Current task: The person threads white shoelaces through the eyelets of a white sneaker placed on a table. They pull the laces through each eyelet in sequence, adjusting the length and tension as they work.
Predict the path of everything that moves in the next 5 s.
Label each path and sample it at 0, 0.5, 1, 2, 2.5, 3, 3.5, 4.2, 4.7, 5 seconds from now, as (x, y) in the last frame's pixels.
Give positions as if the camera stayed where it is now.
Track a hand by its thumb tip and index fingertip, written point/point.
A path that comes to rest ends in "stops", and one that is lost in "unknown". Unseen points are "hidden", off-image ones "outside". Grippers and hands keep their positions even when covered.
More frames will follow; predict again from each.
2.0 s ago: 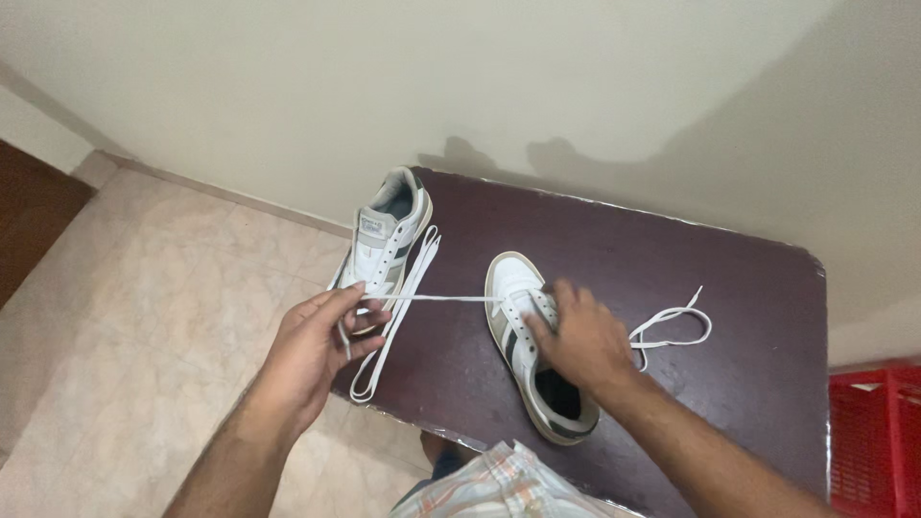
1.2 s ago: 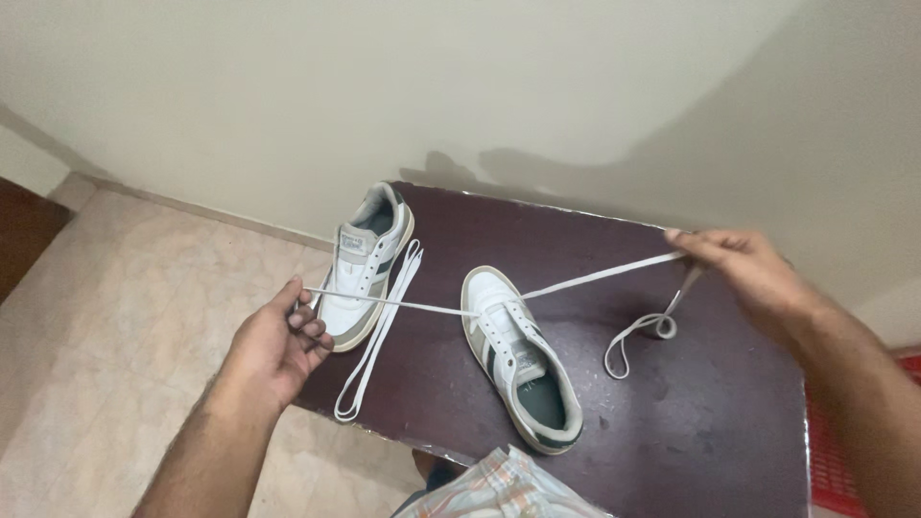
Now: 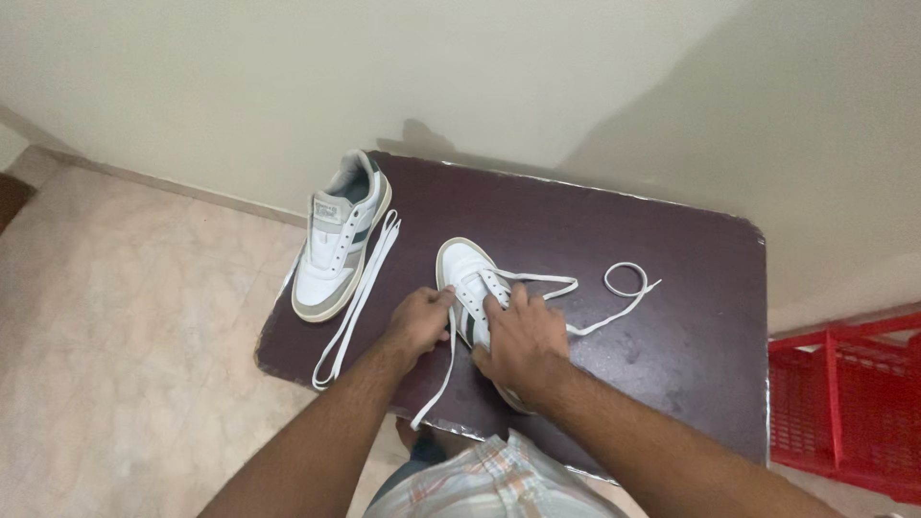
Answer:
white sneaker: (481, 314) (482, 324) (485, 323) (503, 323) stops
white shoelace: (475, 278) (460, 293) (440, 298) (526, 308) (580, 412) outside outside outside outside outside
left hand: (451, 294)/(447, 310) (441, 308)/(454, 317) (366, 337)/(375, 350) (420, 351)/(463, 372) (527, 483)/(577, 484) outside outside outside outside outside
right hand: (477, 354)/(496, 304) (471, 343)/(507, 305) (466, 337)/(510, 303) (601, 273)/(586, 241) (687, 443)/(645, 367) outside outside outside outside outside

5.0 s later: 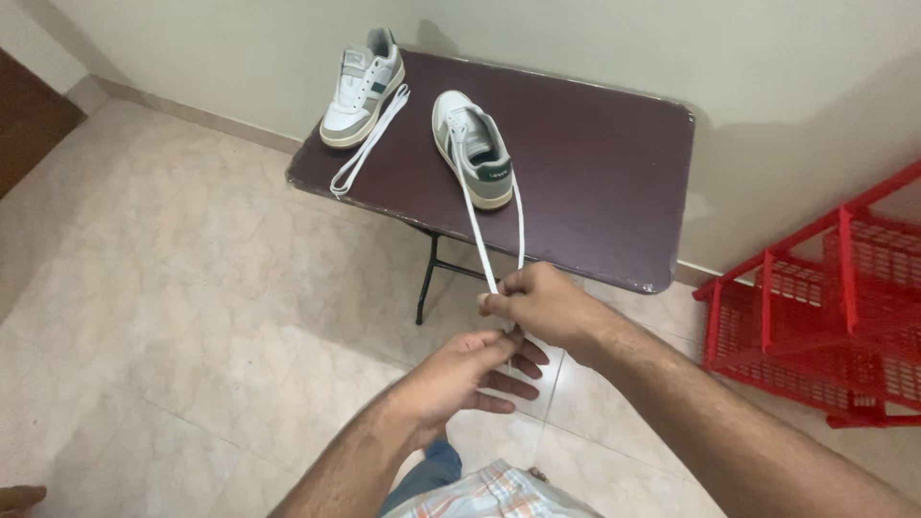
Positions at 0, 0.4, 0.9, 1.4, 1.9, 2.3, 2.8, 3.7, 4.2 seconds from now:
white sneaker: (473, 150) (473, 150) (473, 150) (464, 122) (445, 116) (447, 117) (447, 114) (449, 116) (464, 141)
white shoelace: (476, 233) (460, 191) (455, 223) (460, 162) (431, 148) (432, 150) (416, 138) (418, 126) (428, 151)
left hand: (512, 333)/(537, 359) (437, 165)/(438, 190) (442, 143)/(450, 154) (456, 159)/(475, 178) (423, 103)/(419, 130) (434, 102)/(431, 120) (417, 103)/(425, 111) (405, 135)/(412, 150) (422, 173)/(439, 184)
right hand: (485, 300)/(492, 310) (468, 269)/(478, 294) (572, 170)/(560, 165) (478, 148)/(490, 109) (440, 146)/(452, 92) (447, 147)/(439, 99) (444, 143)/(435, 105) (439, 145)/(441, 105) (478, 103)/(486, 119)

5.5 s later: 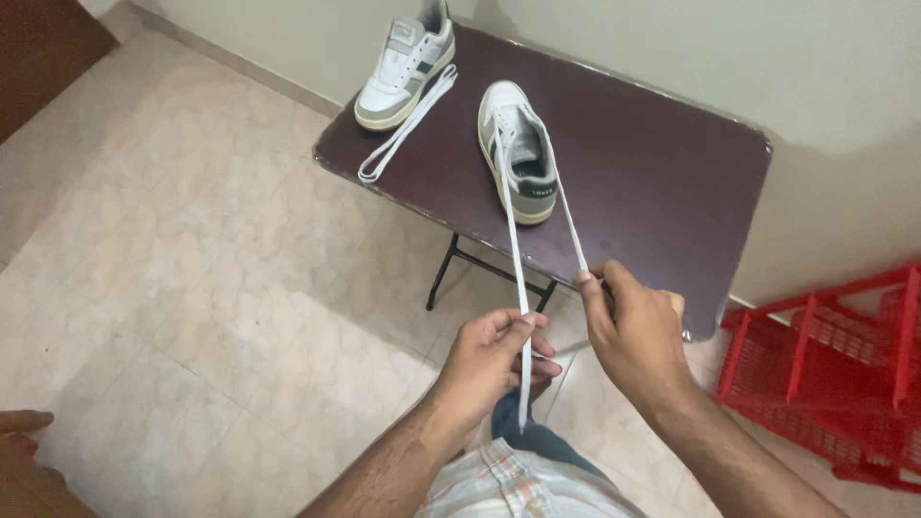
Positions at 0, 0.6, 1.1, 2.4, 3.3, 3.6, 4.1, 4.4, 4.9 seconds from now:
white shoelace: (515, 250) (571, 334) (601, 370) (609, 380) (567, 306) (532, 287) (564, 235) (510, 188) (504, 224)
left hand: (524, 323)/(542, 330) (615, 455)/(627, 461) (645, 502)/(645, 492) outside (490, 220)/(486, 233) (483, 140)/(468, 147) (488, 138)/(475, 149) (489, 138)/(479, 140) (481, 147)/(472, 151)
right hand: (582, 277)/(584, 284) (648, 440)/(628, 406) (691, 502)/(668, 505) outside/(645, 480) (603, 435)/(574, 449) (601, 462)/(580, 466) (575, 228)/(552, 229) (501, 186)/(494, 195) (514, 208)/(501, 218)

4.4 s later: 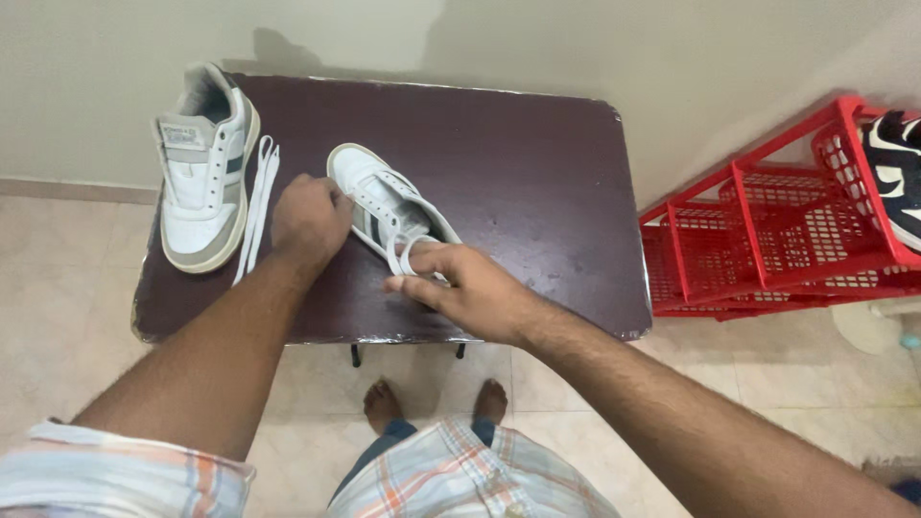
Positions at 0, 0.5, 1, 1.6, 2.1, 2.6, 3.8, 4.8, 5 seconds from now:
white shoelace: (399, 259) (408, 296) (411, 300) (514, 371) (582, 427) (612, 448) (553, 431) (415, 311) (414, 312)
left hand: (349, 200)/(338, 204) (344, 213)/(335, 218) (353, 215)/(335, 225) (422, 293)/(396, 290) outside outside/(696, 512) (564, 433)/(586, 426) (462, 317)/(490, 332) (471, 324)/(495, 343)
right hand: (396, 288)/(389, 292) (417, 293)/(404, 302) (431, 300)/(414, 304) (615, 475)/(581, 497) outside outside outside (412, 191)/(419, 190) (414, 187)/(420, 189)

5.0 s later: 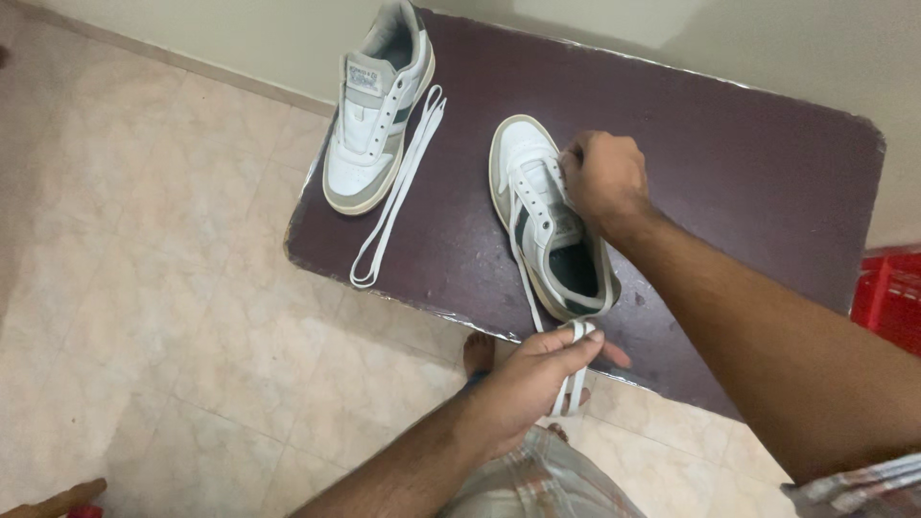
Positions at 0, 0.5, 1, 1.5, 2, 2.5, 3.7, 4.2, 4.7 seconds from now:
white shoelace: (532, 302) (537, 308) (584, 342) (661, 425) (690, 509) outside outside outside (710, 451)
left hand: (597, 340)/(620, 367) (598, 339)/(623, 374) (623, 383)/(657, 407) (711, 489)/(741, 510) outside outside outside outside outside
right hand: (564, 160)/(569, 162) (587, 139)/(588, 144) (646, 275)/(623, 282) (710, 406)/(677, 407) outside outside outside outside (745, 395)/(681, 406)

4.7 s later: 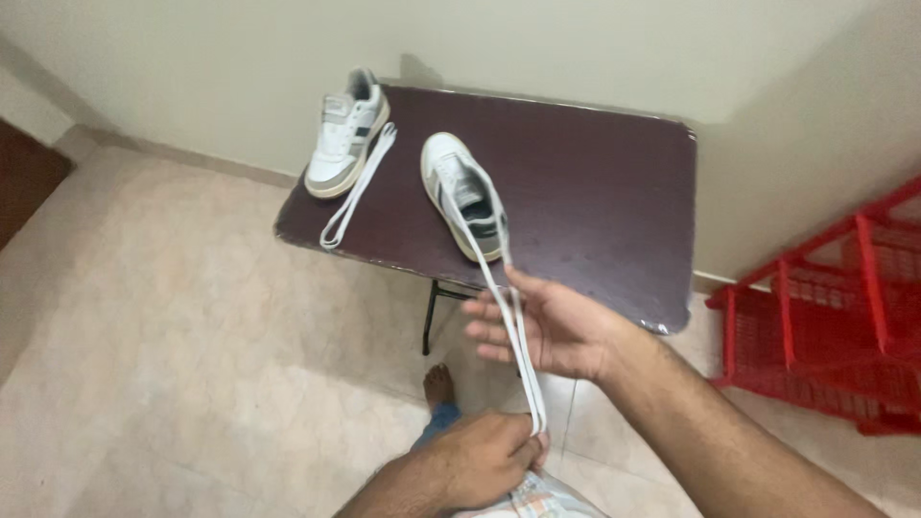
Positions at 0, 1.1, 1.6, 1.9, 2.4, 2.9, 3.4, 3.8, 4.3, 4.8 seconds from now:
white sneaker: (463, 196) (463, 196) (463, 196) (463, 196) (463, 196) (463, 196) (463, 196) (463, 196) (415, 219) (411, 213)
white shoelace: (504, 314) (382, 175) (403, 155) (410, 147) (405, 126) (399, 160) (416, 151) (403, 188) (390, 190) (401, 190)
left hand: (540, 437)/(535, 459) (310, 173)/(324, 180) (187, 160)/(195, 179) (259, 126)/(265, 147) (395, 134)/(414, 149) (390, 149)/(408, 165) (396, 194)/(396, 207) (388, 191)/(392, 201) (408, 206)/(375, 213) (396, 198)/(388, 200)
right hand: (518, 270)/(485, 291) (451, 97)/(444, 120) unknown

